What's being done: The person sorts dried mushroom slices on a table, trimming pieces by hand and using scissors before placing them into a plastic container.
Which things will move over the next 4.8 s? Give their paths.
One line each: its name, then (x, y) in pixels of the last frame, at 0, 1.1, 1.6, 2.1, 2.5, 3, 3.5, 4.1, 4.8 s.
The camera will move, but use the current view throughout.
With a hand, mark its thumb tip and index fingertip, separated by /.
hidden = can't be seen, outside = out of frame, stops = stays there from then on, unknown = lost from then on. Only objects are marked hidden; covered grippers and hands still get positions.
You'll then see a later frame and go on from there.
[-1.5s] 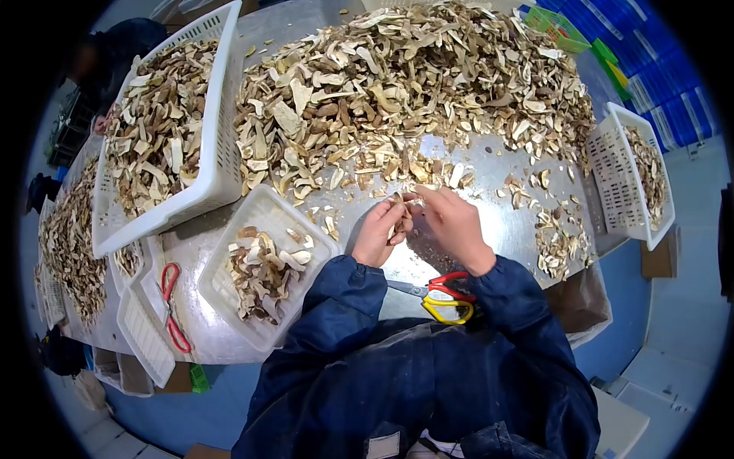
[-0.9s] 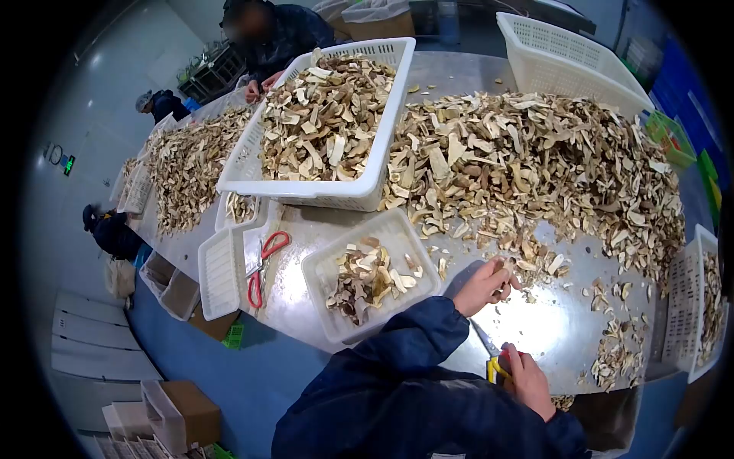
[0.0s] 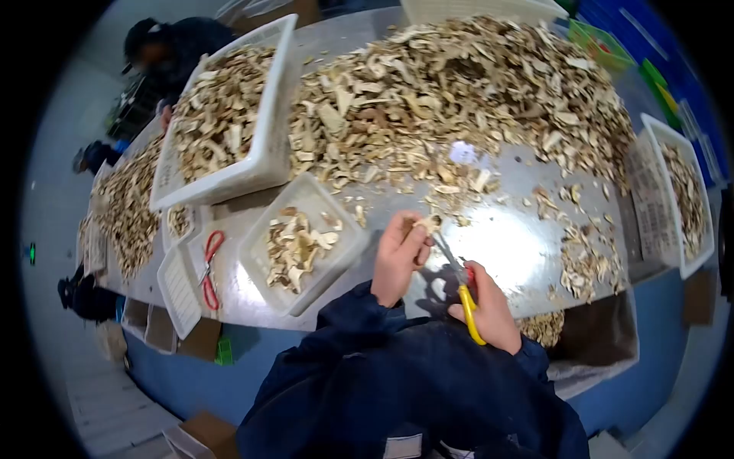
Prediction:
scissors with red and yellow handles: (462, 283) (476, 267) (500, 276) (501, 274) (500, 273) (478, 288) (472, 288) (479, 285) (481, 285)
dried mushroom slice with dark tip: (429, 224) (279, 249) hidden hidden hidden hidden hidden hidden hidden
thin curved mushroom slice: hidden hidden hidden (439, 210) (447, 199) (459, 235) (419, 238) (424, 202) (432, 196)
left hand: (421, 226)/(423, 220) (283, 250)/(276, 238) (408, 165)/(419, 150) (435, 214)/(429, 209) (443, 205)/(441, 197) (448, 238)/(449, 235) (417, 236)/(421, 232) (418, 213)/(424, 216) (415, 229)/(418, 221)
right hand: (448, 310)/(470, 266) (478, 266)/(459, 257) (488, 280)/(477, 266) (487, 281)/(478, 268) (483, 281)/(477, 268) (457, 308)/(472, 279) (462, 296)/(457, 297) (473, 288)/(460, 290) (474, 288)/(461, 289)

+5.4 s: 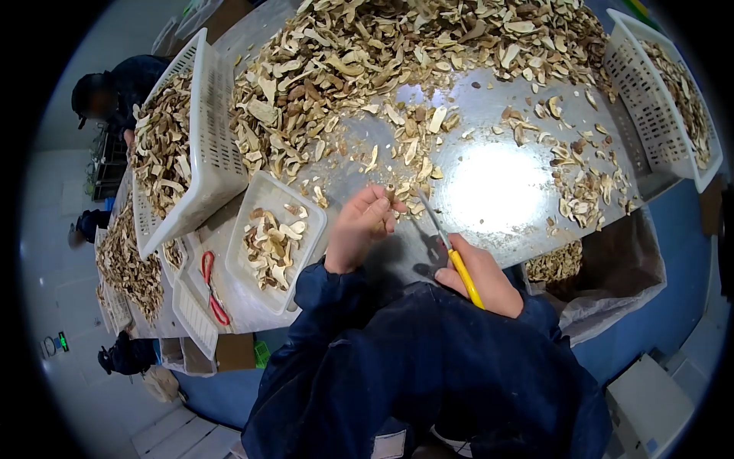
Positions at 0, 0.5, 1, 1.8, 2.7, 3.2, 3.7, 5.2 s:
scissors with red and yellow handles: (452, 251) (447, 258) (469, 239) (477, 236) (453, 251) (484, 225) (487, 226) (475, 242)
oblong pale mushroom slice: hidden hidden hidden hidden hidden hidden (401, 196) (432, 193)
left hand: (387, 197)/(392, 201) (404, 212)/(405, 214) (371, 211)/(380, 199) (403, 213)/(407, 191) (347, 225)/(350, 224) (383, 228)/(382, 212) (400, 202)/(397, 191) (434, 209)/(439, 188)
right hand: (436, 276)/(445, 245) (434, 277)/(446, 255) (454, 254)/(457, 238) (464, 246)/(462, 235) (441, 269)/(449, 253) (482, 225)/(464, 223) (484, 226)/(465, 224) (460, 263)/(482, 221)

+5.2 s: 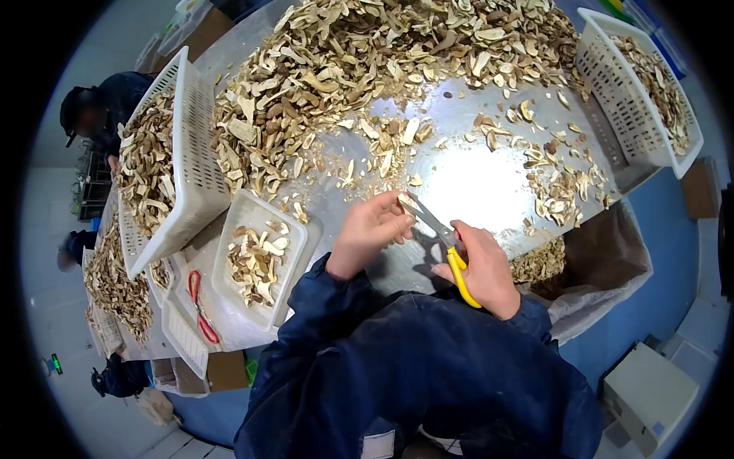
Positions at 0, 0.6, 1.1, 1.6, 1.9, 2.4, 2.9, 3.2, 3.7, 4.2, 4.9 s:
scissors with red and yellow handles: (451, 248) (463, 247) (489, 240) (507, 259) (478, 242) (466, 235) (466, 253) (444, 253) (440, 242) (402, 253) (413, 255)
oblong pale mushroom slice: (407, 203) (391, 208) (422, 193) hidden hidden hidden hidden hidden hidden hidden hidden
small cream mushroom slice: hidden hidden hidden hidden hidden (411, 168) (449, 179) (441, 181) (428, 186) (374, 179) (409, 201)
left hand: (408, 218)/(413, 198) (397, 219)/(404, 194) (392, 223)/(360, 179) (489, 212)/(495, 193) (385, 163)/(380, 155) (404, 161)/(405, 155) (434, 179)/(434, 169) (437, 183)/(437, 177) (422, 181)/(425, 180) (352, 175)/(361, 180) (363, 219)/(361, 239)
right hand: (437, 268)/(457, 227) (442, 267)/(457, 233) (467, 250)/(476, 222) (499, 266)/(515, 233) (498, 254)/(517, 231) (487, 251)/(502, 231) (461, 267)/(479, 233) (466, 272)/(480, 245) (462, 263)/(475, 255) (431, 271)/(435, 258) (365, 195)/(364, 192)

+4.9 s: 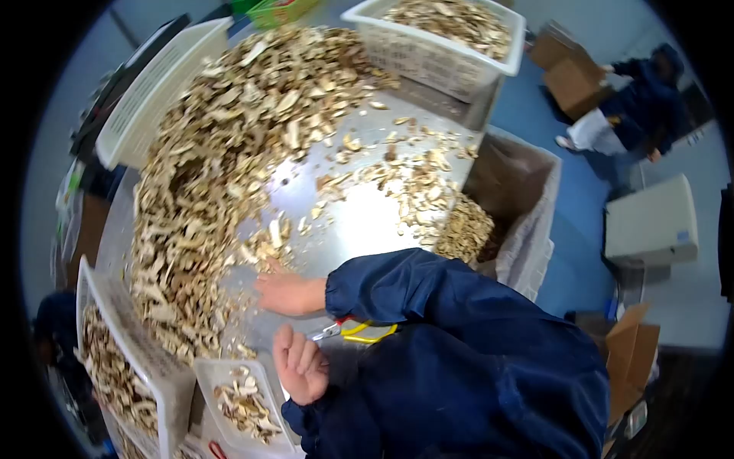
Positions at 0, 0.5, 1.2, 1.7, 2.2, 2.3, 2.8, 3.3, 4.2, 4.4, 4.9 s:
small cream mushroom slice: (296, 298) (322, 298) (328, 296) (338, 297) (349, 298) (354, 300) hidden hidden hidden hidden hidden
bunch of mushroom scraps: (421, 193) (446, 197) (470, 227) stops
left hand: (275, 334)/(282, 349) (302, 302)/(305, 313) (310, 300)/(316, 304) (321, 295)/(329, 298) (355, 297)/(362, 303) (363, 297)/(370, 308) (404, 291)/(412, 300) (397, 301)/(402, 312) (395, 294)/(410, 289) (385, 288)/(397, 285) (375, 269)/(384, 264)
right hand: (277, 307)/(275, 306) (450, 209)/(457, 208) (434, 197)/(434, 186) (392, 253)/(394, 236) (390, 264)/(392, 250) (390, 264)/(393, 250) (397, 258)/(399, 245) (398, 252)/(398, 243) (397, 250)/(397, 244) (396, 250)/(395, 243) (392, 249)/(389, 243)

